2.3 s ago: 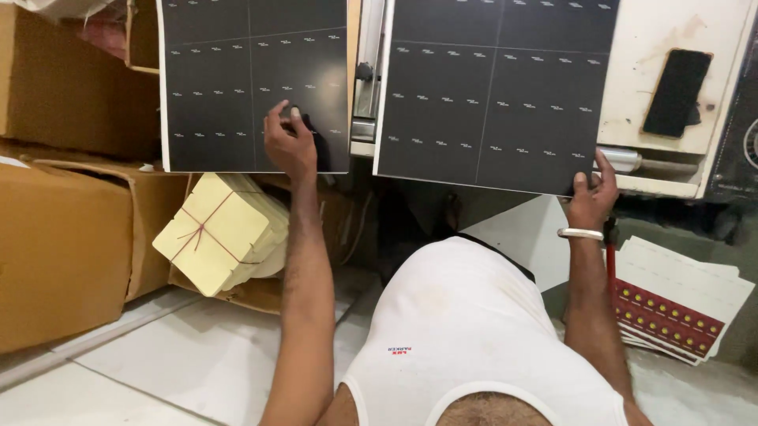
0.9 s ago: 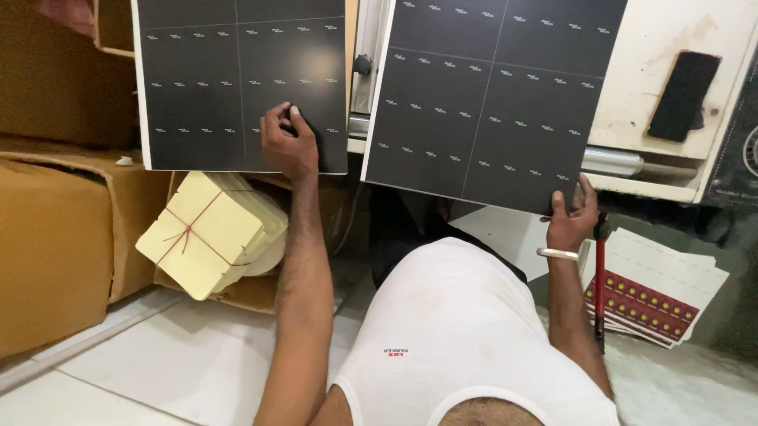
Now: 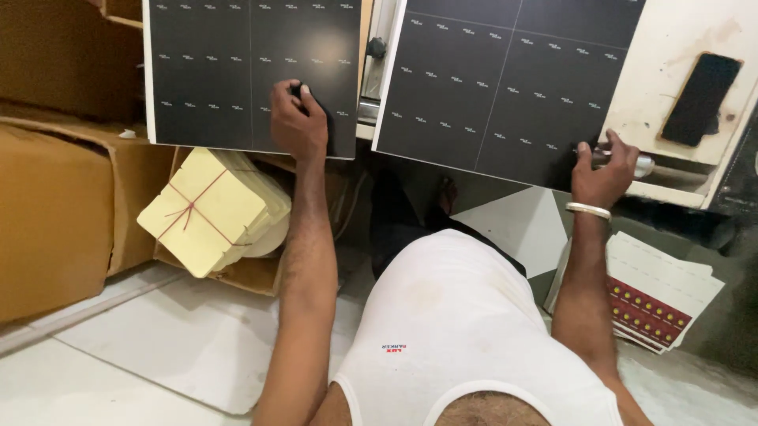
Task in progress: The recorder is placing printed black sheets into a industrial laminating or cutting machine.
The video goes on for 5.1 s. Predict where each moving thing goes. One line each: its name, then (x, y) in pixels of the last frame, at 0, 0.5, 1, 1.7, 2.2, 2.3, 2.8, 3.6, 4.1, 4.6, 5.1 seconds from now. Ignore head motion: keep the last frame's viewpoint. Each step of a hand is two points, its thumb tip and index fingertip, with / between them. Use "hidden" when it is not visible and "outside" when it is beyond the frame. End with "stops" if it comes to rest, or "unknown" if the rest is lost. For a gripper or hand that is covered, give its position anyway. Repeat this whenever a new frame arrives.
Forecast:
black printed sheet: (507, 69) (513, 70) (523, 56) hidden hidden hidden hidden hidden hidden hidden hidden
black printed sheet: (252, 65) (252, 65) (322, 81) (517, 67) (516, 55) (516, 55) (522, 50) (520, 54) (507, 82) (511, 73) (506, 76)
left hand: (303, 87)/(294, 84) (349, 131)/(330, 119) (425, 142)/(417, 140) (301, 85)/(293, 79) (303, 89)/(298, 83) (303, 89)/(298, 82) (303, 90)/(298, 83) (303, 88)/(298, 81) (304, 90)/(299, 83) (311, 91)/(297, 85) (303, 230)/(189, 215)
right hand: (584, 150)/(609, 131) (561, 158)/(570, 142) (472, 152)/(463, 141) (578, 164)/(609, 139) (576, 151)/(609, 131) (576, 152)/(609, 132) (579, 152)/(610, 136) (570, 168)/(603, 145) (561, 204)/(592, 183) (576, 158)/(613, 134) (569, 158)/(587, 137)

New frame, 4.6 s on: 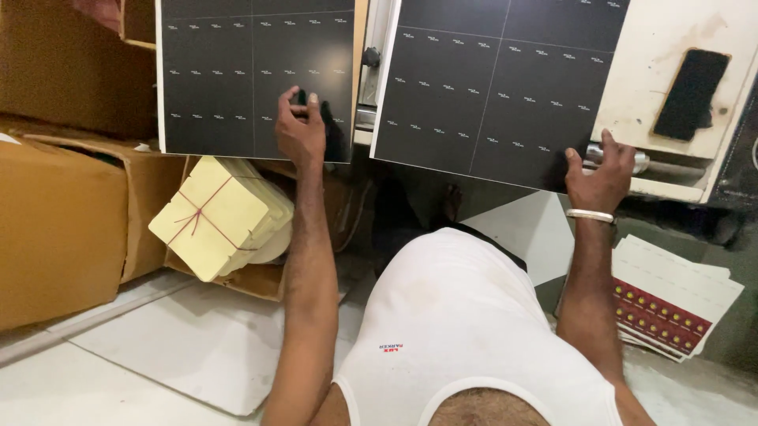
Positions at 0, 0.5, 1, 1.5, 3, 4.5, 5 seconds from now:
black printed sheet: (497, 73) (486, 74) (450, 74) (450, 74) hidden hidden hidden
black printed sheet: (255, 69) (255, 69) (255, 69) (255, 69) (470, 78) (491, 69) (495, 55)
left hand: (311, 99)/(297, 94) (296, 219)/(189, 204) (303, 295)/(193, 304) (332, 130)/(307, 106) (404, 247)/(393, 234) (369, 268)/(370, 273) (388, 258)/(377, 265)
right hand: (571, 158)/(606, 133) (563, 158)/(579, 136) (533, 178)/(539, 160) (505, 174)/(509, 159) (566, 167)/(592, 134) (559, 198)/(594, 170) (572, 132)/(600, 110)

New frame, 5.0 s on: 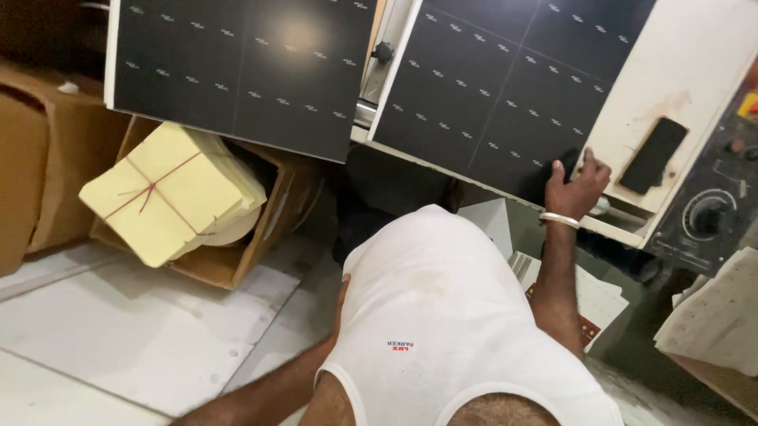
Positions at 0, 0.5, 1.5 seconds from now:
black printed sheet: (240, 65) (239, 91) (392, 106)
left hand: (365, 266)/(349, 270) (348, 158)/(319, 139) (416, 189)/(409, 167)
right hand: (554, 168)/(582, 153) (444, 158)/(451, 137) (497, 163)/(515, 139)

